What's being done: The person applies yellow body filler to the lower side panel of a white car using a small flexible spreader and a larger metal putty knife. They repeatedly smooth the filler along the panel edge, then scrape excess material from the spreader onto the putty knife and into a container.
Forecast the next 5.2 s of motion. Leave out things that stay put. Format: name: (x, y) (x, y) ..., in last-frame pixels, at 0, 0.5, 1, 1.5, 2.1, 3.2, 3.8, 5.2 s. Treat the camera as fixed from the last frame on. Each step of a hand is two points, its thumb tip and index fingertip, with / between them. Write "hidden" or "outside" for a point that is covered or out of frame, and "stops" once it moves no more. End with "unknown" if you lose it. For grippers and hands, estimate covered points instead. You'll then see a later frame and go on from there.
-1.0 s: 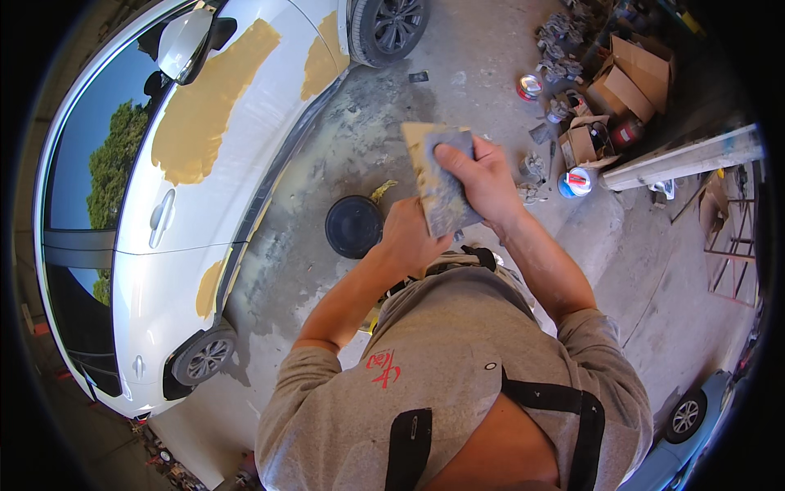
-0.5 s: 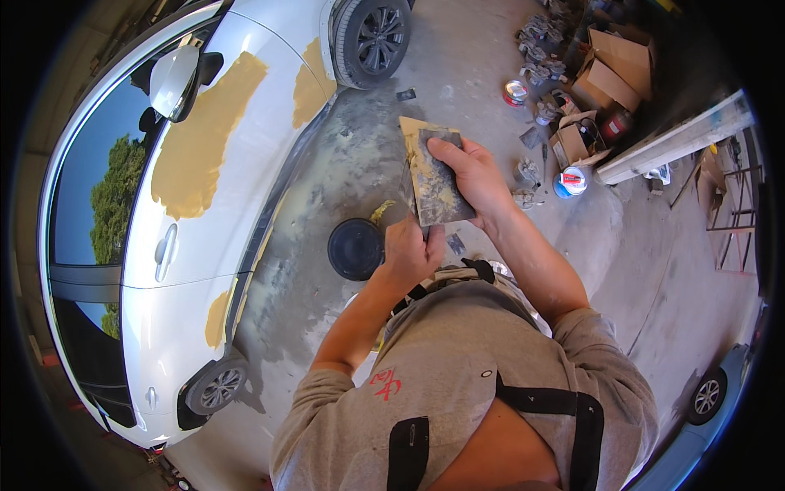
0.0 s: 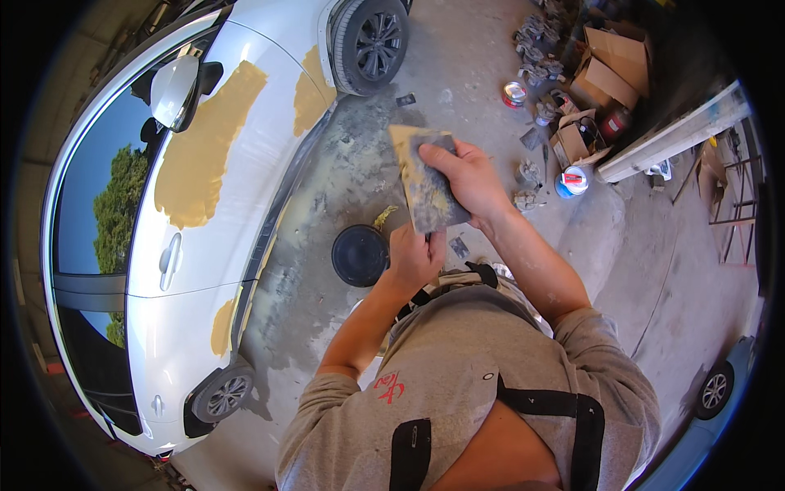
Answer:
flexible metal spreader: (428, 179) (429, 182) (407, 184) (445, 142) (442, 72) (486, 193) (451, 178) (477, 232)
putty knife with yellow handle: (389, 206) (378, 190) (387, 239) (429, 218) (415, 65) (459, 186) (435, 171) (448, 207)
left hand: (442, 227)/(438, 217) (370, 191)/(379, 181) (398, 189)/(415, 199) (434, 148)/(450, 156) (428, 57)/(424, 69) (461, 177)/(460, 178) (440, 165)/(441, 157) (456, 192)/(446, 199)
right hand: (426, 150)/(416, 150) (429, 154)/(411, 161) (414, 157)/(406, 158) (455, 118)/(444, 119) (445, 62)/(440, 66) (484, 199)/(488, 194) (448, 183)/(451, 179) (474, 233)/(476, 233)

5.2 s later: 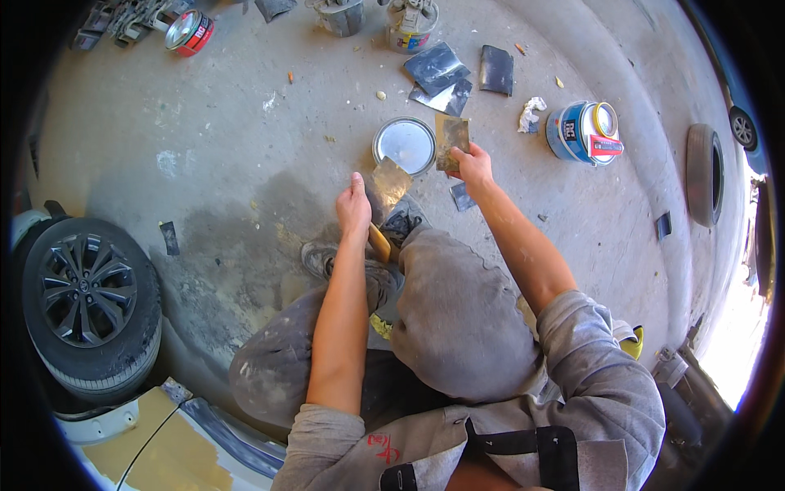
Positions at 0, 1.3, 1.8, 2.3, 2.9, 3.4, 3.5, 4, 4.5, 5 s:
flexible metal spreader: (451, 142) (402, 140) (409, 147) (426, 138) (473, 122) (482, 124) (505, 120) (506, 368) outside outside
putty knife with yellow handle: (385, 196) (385, 190) (389, 186) (372, 180) (412, 192) (406, 187) (393, 174) (339, 378) outside outside
round metal can lid: (404, 146) (361, 143) (363, 142) (345, 141) (401, 143) (402, 143) (402, 143) (402, 143) hidden hidden
left hand: (354, 172)/(365, 198) (367, 170)/(384, 184) (371, 169)/(388, 182) (350, 167)/(369, 174) (386, 163)/(386, 180) (388, 153)/(382, 168) (378, 144)/(373, 159) (272, 385)/(294, 349) outside outside/(265, 489)
right hand: (452, 149)/(450, 145) (415, 142)/(419, 143) (412, 145)/(416, 153) (439, 131)/(440, 135) (491, 121)/(486, 115) (507, 133)/(498, 121) (533, 137)/(522, 120) (597, 342)/(613, 352) outside outside

